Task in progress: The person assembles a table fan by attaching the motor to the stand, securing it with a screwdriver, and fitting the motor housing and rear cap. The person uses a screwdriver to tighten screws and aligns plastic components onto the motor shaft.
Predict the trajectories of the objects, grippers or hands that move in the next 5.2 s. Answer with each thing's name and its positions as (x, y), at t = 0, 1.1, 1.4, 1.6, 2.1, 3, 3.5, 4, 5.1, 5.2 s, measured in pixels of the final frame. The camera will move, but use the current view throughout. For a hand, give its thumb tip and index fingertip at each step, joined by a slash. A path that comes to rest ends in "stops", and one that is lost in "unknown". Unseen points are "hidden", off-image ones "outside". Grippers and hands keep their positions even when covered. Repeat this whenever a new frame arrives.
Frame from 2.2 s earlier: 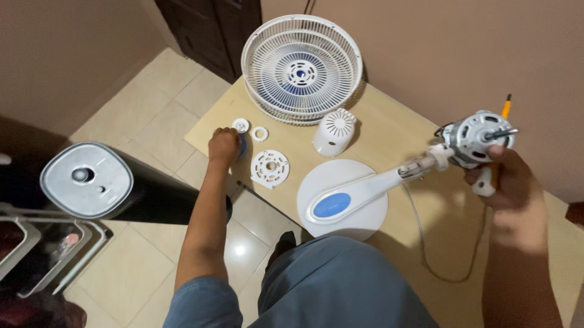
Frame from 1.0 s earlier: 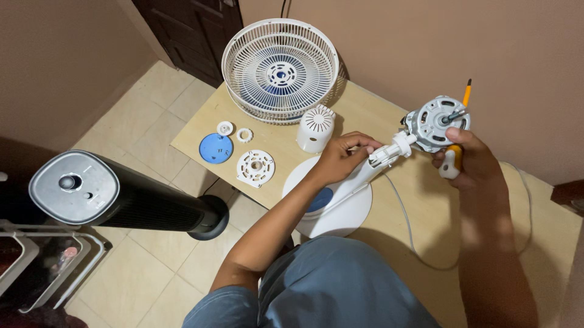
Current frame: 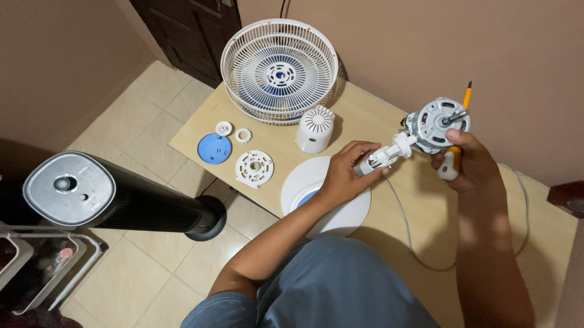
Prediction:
metal fan motor: (438, 126) (440, 126) (440, 125) (439, 127) (440, 130) (444, 133) (434, 135) (428, 138) stops
orange and white screwdriver: (457, 143) (459, 143) (458, 143) (457, 145) (461, 149) (489, 134) (483, 129) (475, 131) (471, 128) (469, 127)
left hand: (385, 171)/(380, 145) (386, 170)/(386, 139) (412, 173)/(396, 122) (421, 149)/(383, 122) (414, 149)/(395, 158) (402, 156)/(404, 157) (392, 160)/(395, 166) (385, 164)/(391, 161) (369, 163)/(373, 159) (367, 160)/(375, 159)
right hand: (450, 133)/(440, 127) (454, 134)/(441, 126) (452, 134)/(440, 125) (449, 135)/(435, 128) (454, 136)/(443, 133) (443, 145)/(456, 132) (425, 153)/(465, 121) (416, 159)/(469, 120) (413, 169)/(471, 117) (412, 170)/(470, 116)

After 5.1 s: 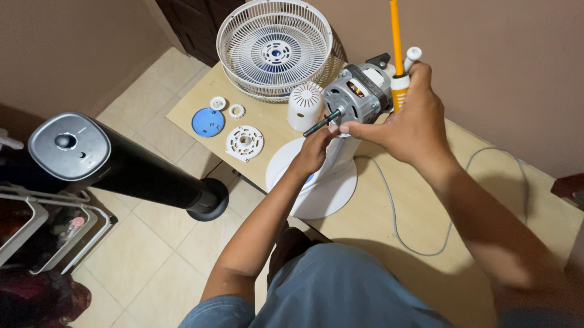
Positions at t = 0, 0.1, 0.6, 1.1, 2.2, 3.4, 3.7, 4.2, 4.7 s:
orange and white screwdriver: (400, 81) (399, 80) (407, 79) (422, 93) (401, 128) (385, 187) (381, 187) (386, 183) (386, 178)
left hand: (332, 134)/(339, 131) (330, 130)/(340, 131) (335, 125)/(345, 127) (336, 123)/(351, 118) (333, 123)/(345, 123) (331, 130)/(340, 120) (333, 128)/(333, 134) (330, 129)/(334, 131) (332, 125)/(337, 122)
right hand: (346, 125)/(401, 70) (346, 126)/(402, 70) (354, 118)/(406, 65) (388, 113)/(417, 81) (383, 127)/(384, 122) (385, 205)/(397, 190) (383, 203)/(393, 189) (390, 200)/(400, 189) (392, 207)/(407, 185)

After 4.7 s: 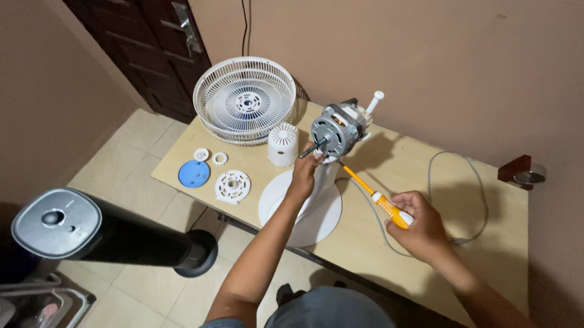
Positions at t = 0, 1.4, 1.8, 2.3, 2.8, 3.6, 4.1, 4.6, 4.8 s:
orange and white screwdriver: (376, 196) (380, 197) (388, 196) (383, 197) (382, 197) (380, 197) (375, 199) stops
right hand: (386, 220)/(395, 198) (397, 210)/(389, 204) (399, 215)/(403, 200) (402, 205)/(393, 205) (394, 218)/(399, 204) (389, 216)/(395, 202) (376, 219)/(386, 203) (386, 213)/(387, 206) (393, 207)/(380, 212)

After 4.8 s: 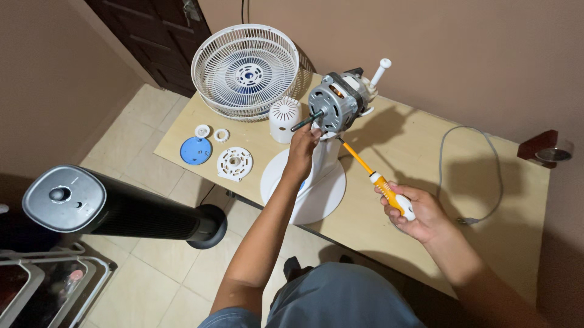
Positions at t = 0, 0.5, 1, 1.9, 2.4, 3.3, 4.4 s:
right hand: (394, 184)/(380, 190) (383, 192)/(389, 181) (385, 198)/(383, 182) (382, 201)/(390, 185) (383, 196)/(389, 183) (383, 192)/(389, 177) (399, 179)/(387, 181)

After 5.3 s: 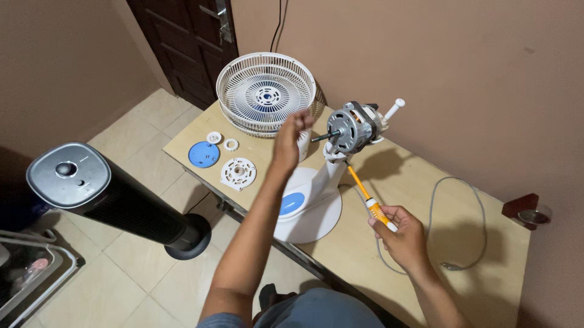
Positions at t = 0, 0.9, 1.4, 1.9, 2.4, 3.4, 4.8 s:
left hand: (297, 117)/(309, 108) (376, 147)/(369, 106) (366, 151)/(355, 103) (370, 150)/(325, 102) (367, 149)/(339, 118) stops
right hand: (371, 220)/(378, 210) (375, 218)/(377, 209) (387, 212)/(372, 216) (384, 220)/(391, 210) (377, 226)/(384, 209) (371, 228)/(390, 206) (388, 216)/(378, 217)

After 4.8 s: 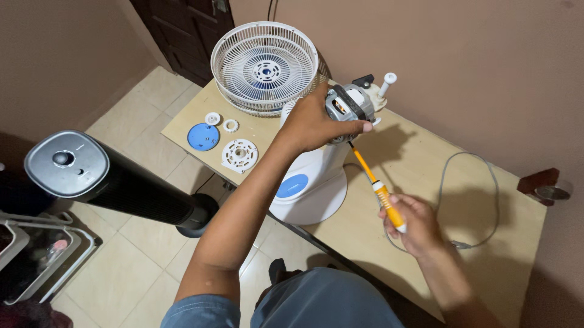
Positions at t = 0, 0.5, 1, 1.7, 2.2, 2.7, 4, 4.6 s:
right hand: (394, 197)/(384, 198) (380, 209)/(399, 189) (386, 202)/(398, 189) (399, 194)/(377, 197) (387, 201)/(398, 185) (392, 197)/(376, 201) (384, 203)/(397, 192) (394, 198)/(379, 202)

